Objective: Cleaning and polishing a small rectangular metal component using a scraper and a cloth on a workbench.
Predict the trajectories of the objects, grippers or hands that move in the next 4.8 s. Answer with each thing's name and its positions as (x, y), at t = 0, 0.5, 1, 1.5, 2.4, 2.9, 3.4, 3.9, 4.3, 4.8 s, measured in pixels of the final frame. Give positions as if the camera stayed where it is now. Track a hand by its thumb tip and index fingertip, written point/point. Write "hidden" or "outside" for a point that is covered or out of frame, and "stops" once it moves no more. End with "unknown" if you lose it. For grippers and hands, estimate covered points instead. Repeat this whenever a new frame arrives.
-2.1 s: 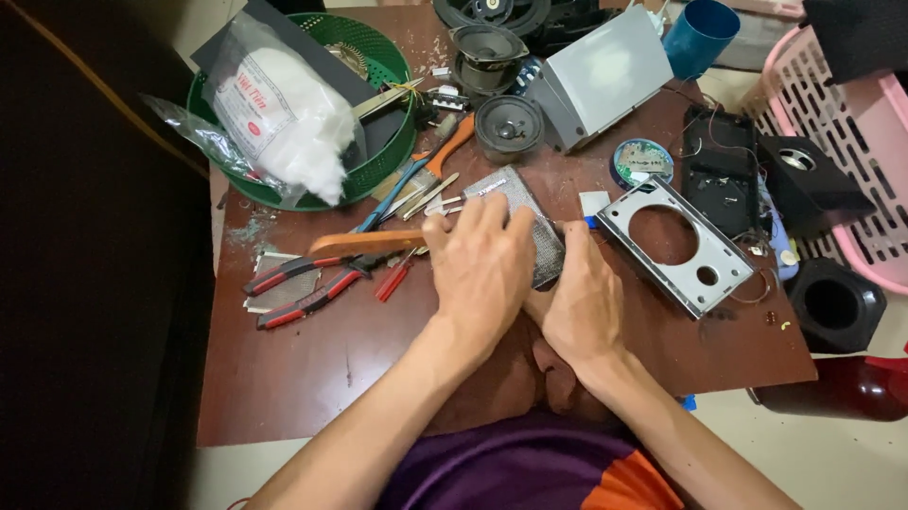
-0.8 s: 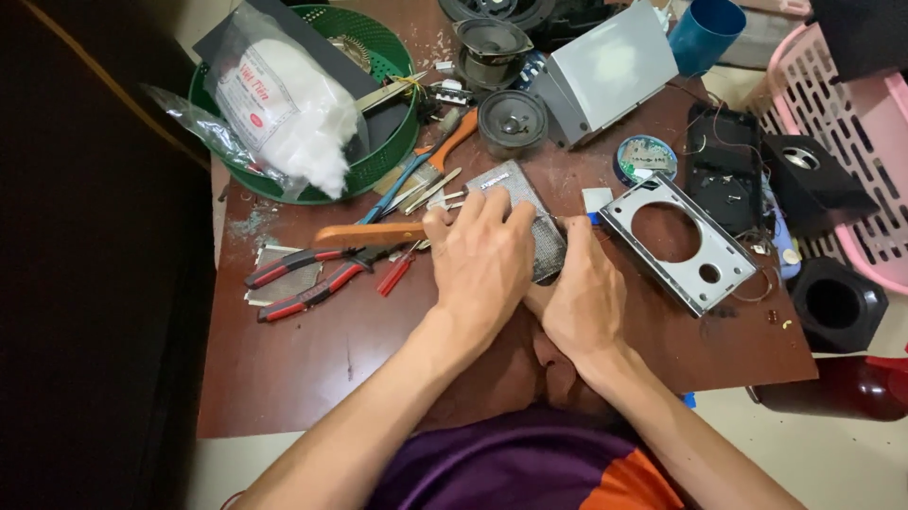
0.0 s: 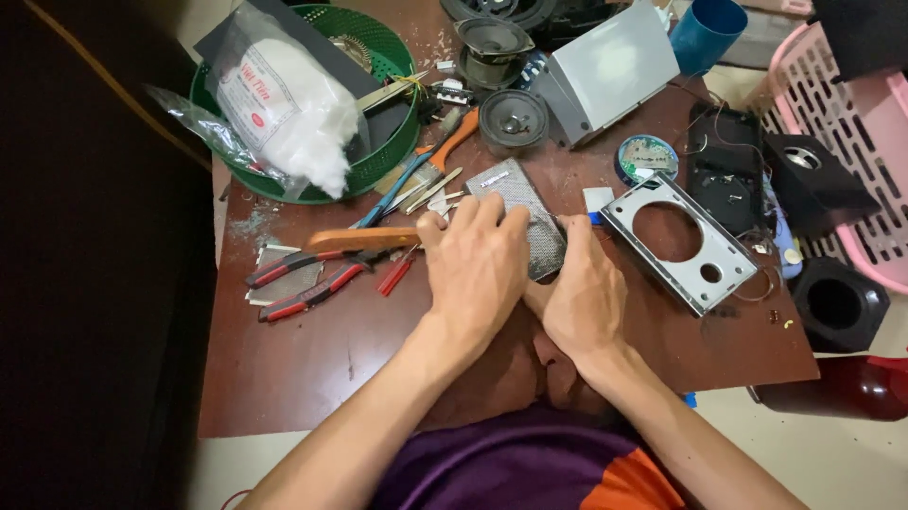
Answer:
wooden-handled scraper knife: (399, 237) (401, 229) (401, 234) (399, 230) (409, 232) (410, 226) (410, 225) (413, 223) (402, 221) (399, 220)
left hand: (507, 234)/(513, 237) (507, 221)/(516, 228) (511, 228)/(516, 232) (506, 222)/(514, 229) (522, 234)/(527, 239) (525, 223)/(528, 228) (522, 224)/(528, 227) (525, 220)/(530, 225) (510, 211)/(516, 215) (508, 216)/(513, 221)

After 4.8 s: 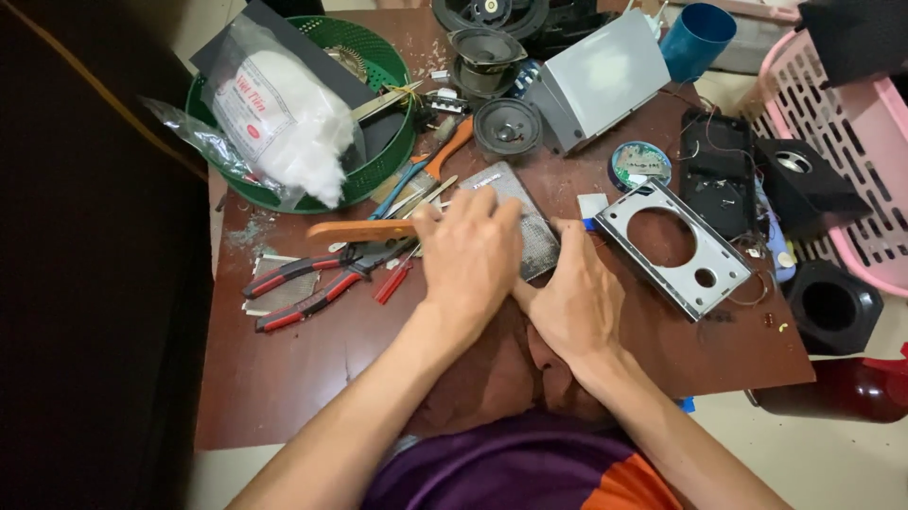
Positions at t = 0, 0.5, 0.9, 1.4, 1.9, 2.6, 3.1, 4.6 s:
wooden-handled scraper knife: (394, 228) (382, 221) (388, 230) (391, 247) (384, 246) (383, 250) (385, 257) (397, 241)
left hand: (504, 223)/(509, 228) (493, 221)/(496, 223) (496, 229)/(501, 233) (505, 236)/(510, 241) (499, 239)/(504, 241) (498, 241)/(502, 244) (501, 248)/(506, 251) (506, 233)/(514, 238)

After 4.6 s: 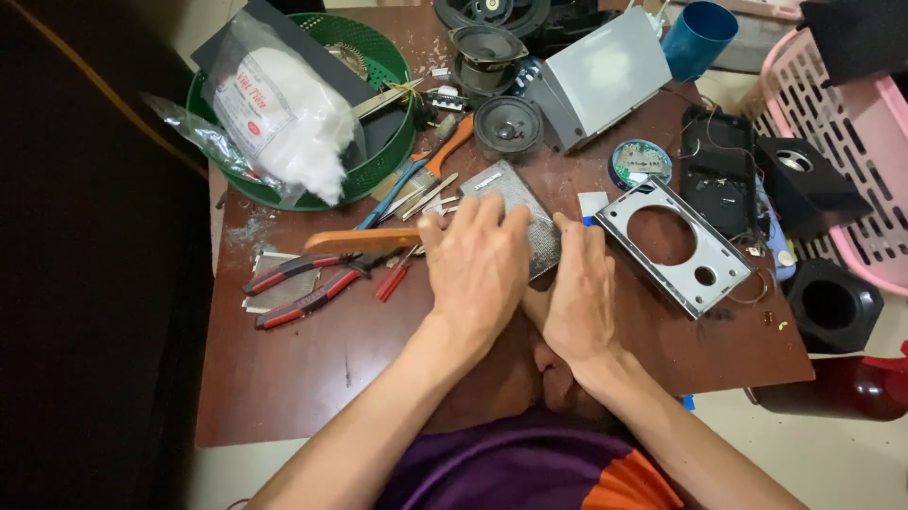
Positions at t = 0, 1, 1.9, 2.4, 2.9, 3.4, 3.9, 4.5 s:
wooden-handled scraper knife: (397, 238) (395, 237) (389, 257) (401, 254) (402, 251) stops
right hand: (525, 285)/(553, 213) (532, 289)/(554, 211) (510, 279)/(546, 203) (522, 279)/(554, 231) stops

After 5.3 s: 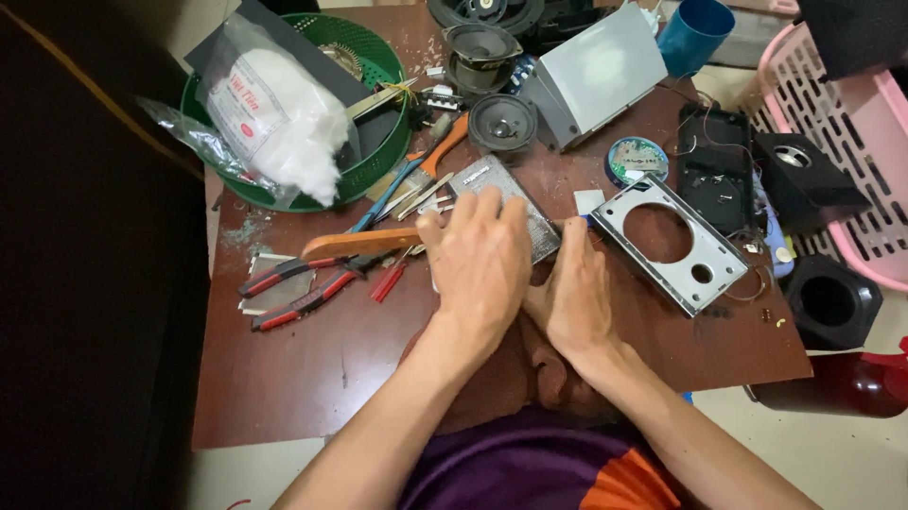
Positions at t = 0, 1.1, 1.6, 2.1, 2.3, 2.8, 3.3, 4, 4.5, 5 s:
wooden-handled scraper knife: (396, 238) (401, 242) (405, 245) (403, 238) (407, 246) (407, 256) (412, 255) (412, 246) (418, 258) (403, 246)
left hand: (509, 223)/(513, 227) (509, 224)/(514, 232) (512, 224)/(520, 236) (510, 215)/(514, 227) (521, 231)/(524, 242) (516, 237)/(523, 252) (524, 237)/(528, 252) (524, 228)/(525, 243) (535, 243)/(535, 253) (514, 224)/(515, 240)
right hand: (528, 287)/(549, 234) (531, 274)/(555, 235) (540, 278)/(556, 232) (529, 274)/(553, 233) (538, 273)/(555, 234) stops

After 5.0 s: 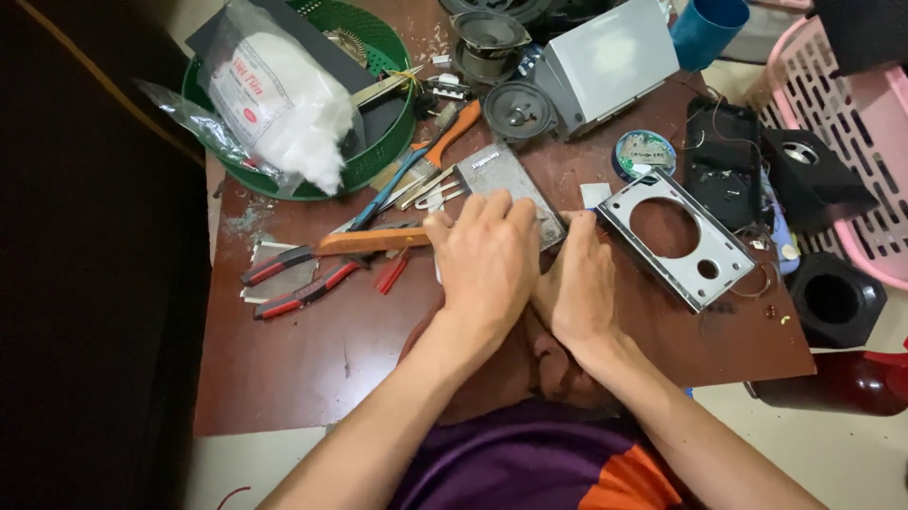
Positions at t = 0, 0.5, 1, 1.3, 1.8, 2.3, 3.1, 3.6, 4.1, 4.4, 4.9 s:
wooden-handled scraper knife: (407, 237) (397, 240) (409, 243) (413, 244) (363, 229) (367, 248) (365, 256) (366, 258) (360, 255) (365, 267) (371, 259)
left hand: (520, 216)/(521, 232) (515, 219)/(514, 227) (522, 220)/(521, 241) (525, 232)/(530, 249) (484, 209)/(476, 212) (487, 229)/(484, 237) (485, 230)/(482, 236) (485, 231)/(479, 240) (482, 227)/(474, 238) (489, 240)/(480, 249) (489, 233)/(481, 238)
right hand: (545, 261)/(560, 223) (537, 275)/(559, 219) (552, 276)/(559, 224) (544, 266)/(562, 220) (500, 262)/(562, 220) stops

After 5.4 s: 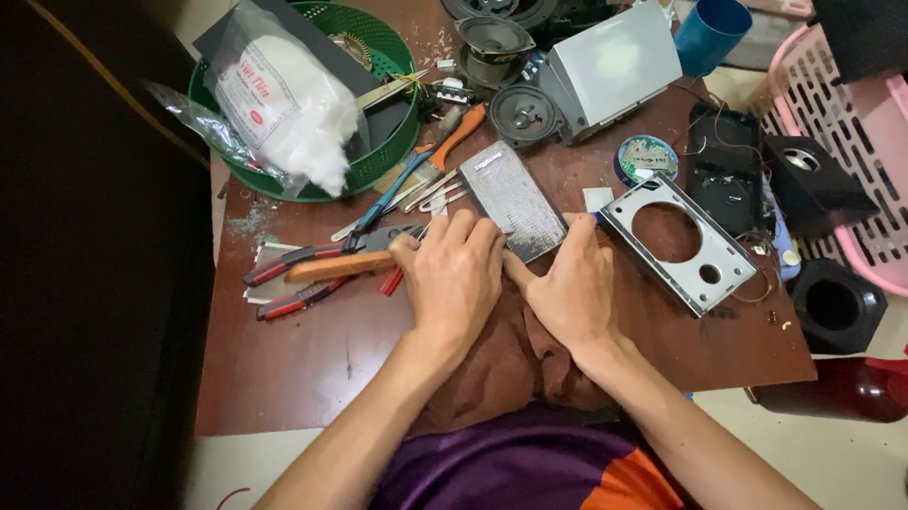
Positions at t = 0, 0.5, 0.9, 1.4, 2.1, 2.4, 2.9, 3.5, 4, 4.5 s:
wooden-handled scraper knife: (376, 261) (372, 271) (366, 265) (368, 263) (377, 245) (373, 238) (371, 234) (382, 234) (353, 243) (333, 274)
rectangular silver metal grille: (512, 201) (512, 202) (511, 201) (511, 202) (512, 201) (513, 203) (513, 202) (515, 203) (505, 205) (490, 219)
left hand: (497, 240)/(489, 245) (494, 245)/(486, 256) (487, 237)/(479, 248) (487, 236)/(483, 248) (489, 236)/(490, 238) (484, 220)/(486, 229) (484, 212)/(484, 224) (491, 224)/(494, 231) (482, 219)/(472, 229) (461, 232)/(456, 235)
right hand: (504, 256)/(565, 220) (503, 257)/(565, 220) (502, 257)/(565, 221) (502, 256)/(564, 220) (503, 256)/(564, 219) (502, 256)/(565, 219) (499, 257)/(565, 220) (501, 258)/(562, 220) (486, 263)/(558, 227) (473, 217)/(516, 181)

